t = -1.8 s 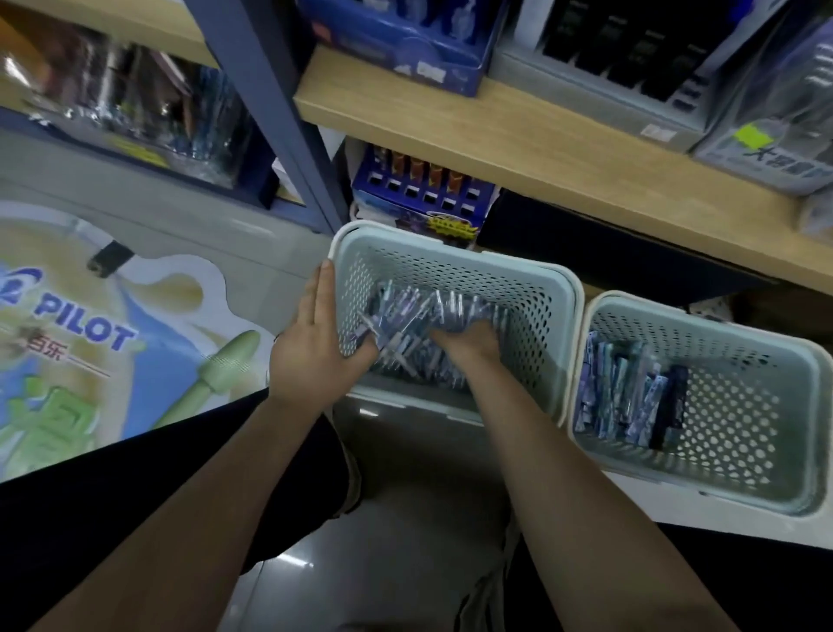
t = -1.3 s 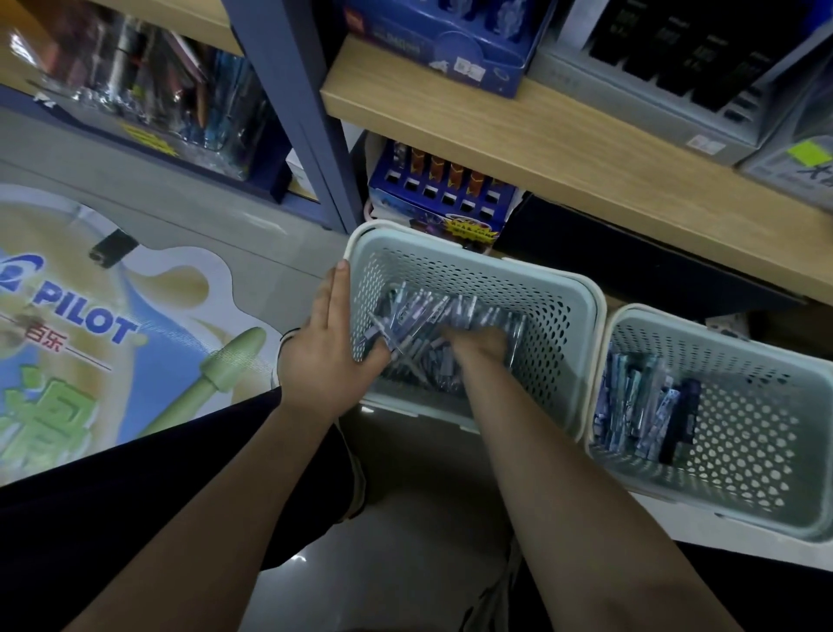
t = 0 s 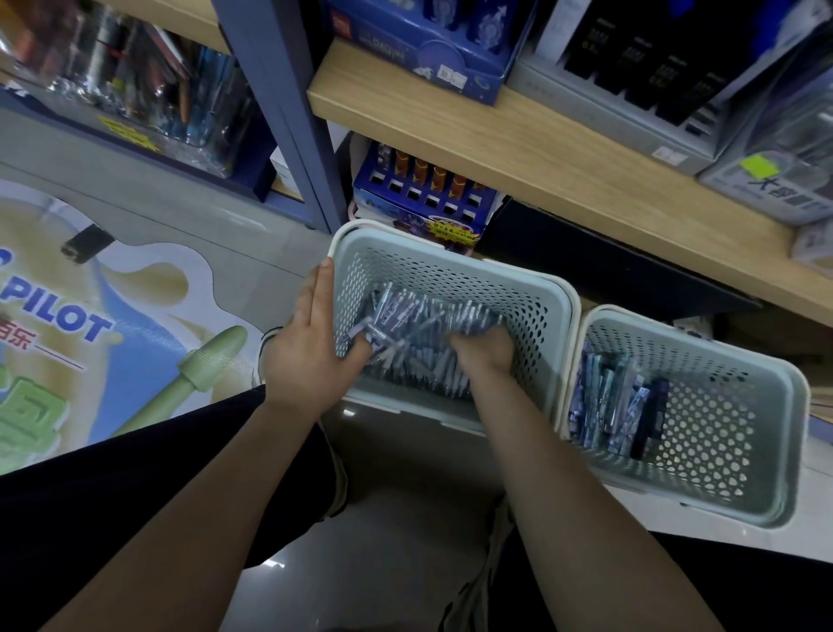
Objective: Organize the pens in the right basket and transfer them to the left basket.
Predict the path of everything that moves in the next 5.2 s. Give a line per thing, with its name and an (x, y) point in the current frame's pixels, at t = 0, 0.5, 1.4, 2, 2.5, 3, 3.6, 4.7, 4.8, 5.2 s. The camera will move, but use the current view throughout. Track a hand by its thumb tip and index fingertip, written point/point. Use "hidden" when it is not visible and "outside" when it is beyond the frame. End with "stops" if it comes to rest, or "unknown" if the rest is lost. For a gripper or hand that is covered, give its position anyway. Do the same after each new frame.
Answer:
clear lavender pen: hidden hidden hidden hidden hidden hidden hidden (420, 324) (435, 325) (447, 334)
left hand: (368, 334)/(329, 266) (366, 335)/(327, 266) (364, 333)/(327, 266) (365, 333)/(329, 266) (368, 338)/(327, 268) (329, 321)/(303, 276) (324, 317)/(318, 299) (373, 313)/(367, 292) (414, 326)/(410, 309) (419, 337)/(413, 327)
right hand: (441, 332)/(465, 343) (352, 328)/(387, 347) (373, 299)/(438, 324) (407, 326)/(443, 317) (449, 323)/(468, 319) (362, 321)/(367, 319) (351, 323)/(355, 326) (411, 326)/(410, 327) (423, 325)/(421, 328) (440, 327)/(442, 324)

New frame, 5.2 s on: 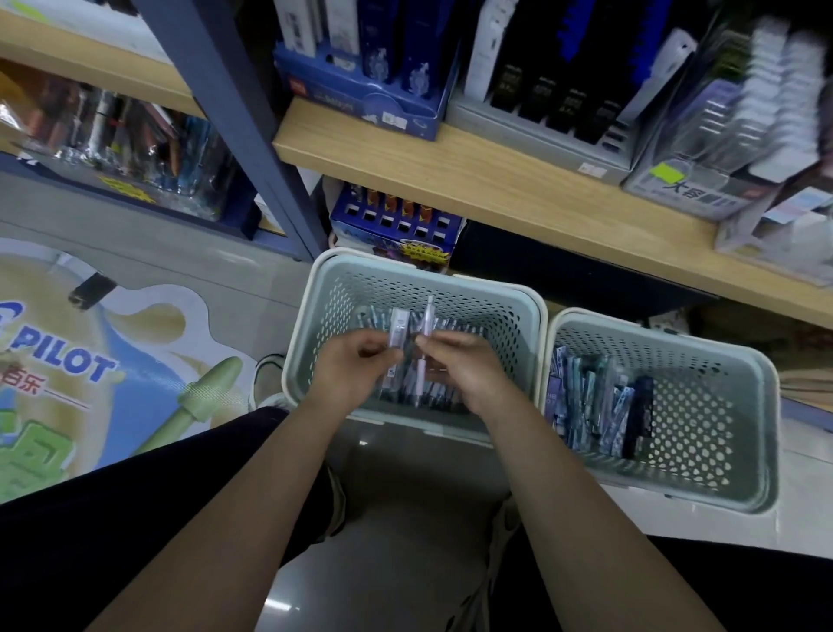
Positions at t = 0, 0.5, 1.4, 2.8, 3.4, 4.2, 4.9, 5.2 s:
small pencil lead case: (397, 336) (446, 343) (592, 405) hidden hidden hidden hidden hidden
left hand: (398, 352)/(393, 343) (454, 348)/(448, 346) (564, 431)/(553, 353) (334, 359)/(291, 296) stops
right hand: (417, 341)/(419, 338) (452, 326)/(445, 336) (593, 387)/(588, 392) (413, 351)/(437, 344) (382, 351)/(429, 329) (370, 362)/(401, 346) (404, 364)/(435, 353) (409, 356)/(435, 351)

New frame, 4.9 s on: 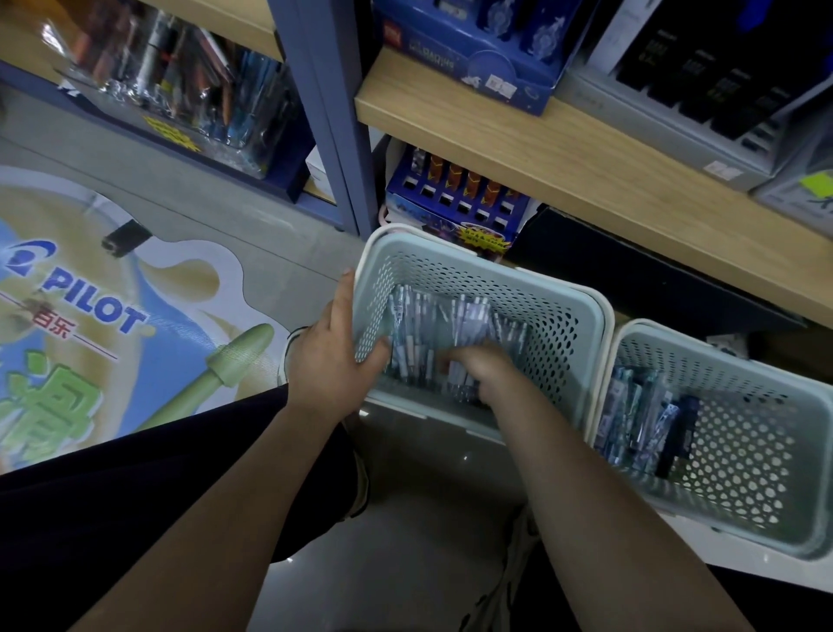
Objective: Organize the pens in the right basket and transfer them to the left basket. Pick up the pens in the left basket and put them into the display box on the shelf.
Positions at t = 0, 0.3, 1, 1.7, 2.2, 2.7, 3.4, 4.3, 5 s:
bunch of pastel pens: (470, 336) (475, 333) (493, 347) (487, 350) (513, 346) (639, 312) hidden hidden hidden
left hand: (386, 336)/(343, 270) (383, 338)/(345, 274) (416, 345)/(378, 286) (414, 347)/(378, 284) (421, 342)/(376, 279) (678, 427)/(621, 317) unknown
right hand: (444, 354)/(474, 345) (450, 347)/(475, 344) (460, 346)/(497, 355) (460, 347)/(495, 341) (484, 351)/(495, 356) (583, 317)/(584, 302) unknown

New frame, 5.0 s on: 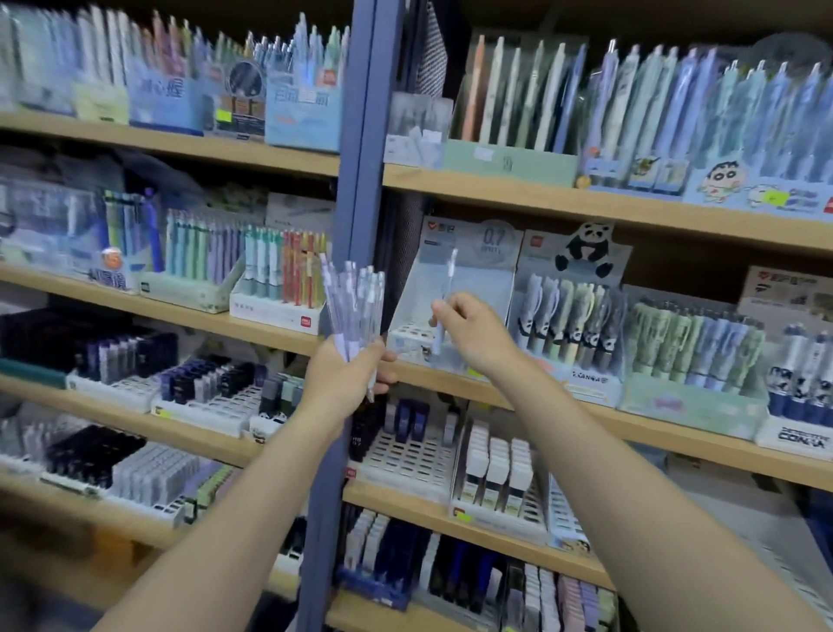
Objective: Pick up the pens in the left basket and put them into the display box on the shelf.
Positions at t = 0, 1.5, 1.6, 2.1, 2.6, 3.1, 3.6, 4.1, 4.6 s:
bunch of pastel pens: (353, 319) (363, 313) (362, 313) (366, 307) (373, 298) (369, 296) (368, 312) (368, 306) (393, 298)
clear pen with pale blue grip: (445, 300) (413, 285) stops
clear pen with pale blue grip: hidden hidden hidden hidden (411, 291) (452, 268) (445, 287) (434, 291) (435, 291)
left hand: (379, 343)/(384, 346) (391, 338)/(379, 335) (390, 339)/(378, 336) (389, 330)/(379, 332) (401, 317)/(405, 326) (400, 323)/(385, 326) (397, 337)/(381, 338) (397, 330)/(384, 335) (436, 325)/(423, 323)
right hand: (434, 302)/(439, 325) (404, 302)/(413, 303) (403, 302)/(412, 307) (422, 298)/(413, 302) (404, 301)/(406, 312) (443, 283)/(438, 286) (442, 299)/(441, 301) (432, 308)/(444, 326) (410, 304)/(424, 319)

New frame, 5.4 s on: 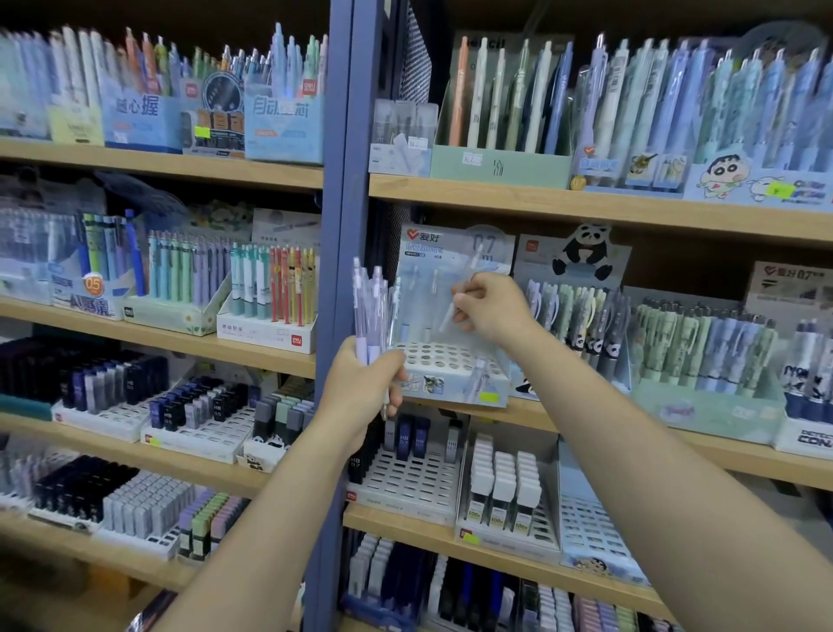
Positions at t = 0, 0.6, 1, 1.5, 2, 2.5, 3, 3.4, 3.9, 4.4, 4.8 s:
bunch of pastel pens: (374, 322) (365, 323) (367, 321) (371, 336) (364, 334) (374, 332) (376, 327) (398, 330) (401, 339) (400, 338) (401, 332)
clear pen with pale blue grip: (462, 287) (444, 305) stops
clear pen with blue grip: hidden (408, 304) (417, 299) (458, 294) (474, 290) (458, 307) (456, 307) hidden hidden hidden hidden
clear pen with blue grip: hidden hidden hidden hidden hidden hidden hidden (477, 317) (538, 318) (518, 300) (507, 305)
left hand: (397, 358)/(388, 355) (403, 333)/(404, 336) (414, 336)/(411, 334) (409, 344)/(419, 348) (402, 347)/(405, 360) (409, 346)/(418, 356) (411, 351)/(398, 365) (437, 343)/(444, 354) (444, 354)/(442, 359) (438, 337)/(445, 342) (441, 338)/(433, 338)
right hand: (459, 298)/(454, 299) (436, 321)/(448, 335) (445, 297)/(436, 312) (453, 292)/(445, 302) (474, 292)/(477, 293) (462, 304)/(463, 316) (462, 302)/(468, 316) (433, 313)/(442, 328) (470, 306)/(472, 320) (489, 288)/(492, 291) (476, 300)/(483, 307)

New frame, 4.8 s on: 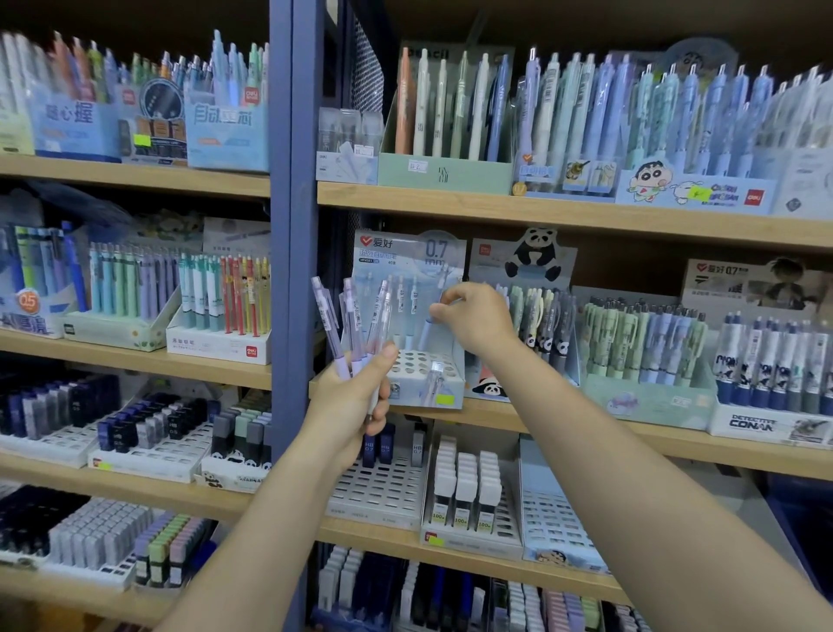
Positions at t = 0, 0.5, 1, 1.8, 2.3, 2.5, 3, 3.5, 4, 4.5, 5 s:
bunch of pastel pens: (354, 339) (348, 339) (350, 339) (342, 350) (341, 350) (344, 348) (336, 347) (322, 353) (315, 353) (349, 343) (327, 344)
light blue pen display box: (409, 319) (409, 319) (409, 319) (409, 319) (409, 319) (409, 319) (399, 316) (376, 313) stops
clear pen with blue grip: (433, 310) (423, 316) (421, 313) (414, 313) (416, 311) (386, 305) stops
clear pen with white grip: hidden hidden hidden (366, 350) (365, 350) (368, 349) (361, 346) (346, 350) (341, 351) (386, 347) (401, 315)
left hand: (393, 343)/(387, 343) (386, 344)/(380, 346) (387, 345)/(383, 345) (375, 359)/(376, 390) (376, 356)/(379, 385) (378, 356)/(383, 377) (370, 353)/(373, 362) (357, 357)/(365, 378) (348, 356)/(354, 366) (389, 364)/(388, 372) (354, 362)/(355, 377)
right hand: (431, 304)/(438, 310) (425, 308)/(429, 325) (419, 278)/(434, 288) (415, 297)/(421, 317) (413, 303)/(429, 325) (430, 294)/(438, 305) (414, 292)/(428, 296) (396, 301)/(407, 293) (389, 301)/(390, 309) (376, 332)/(392, 359) (398, 318)/(389, 323)

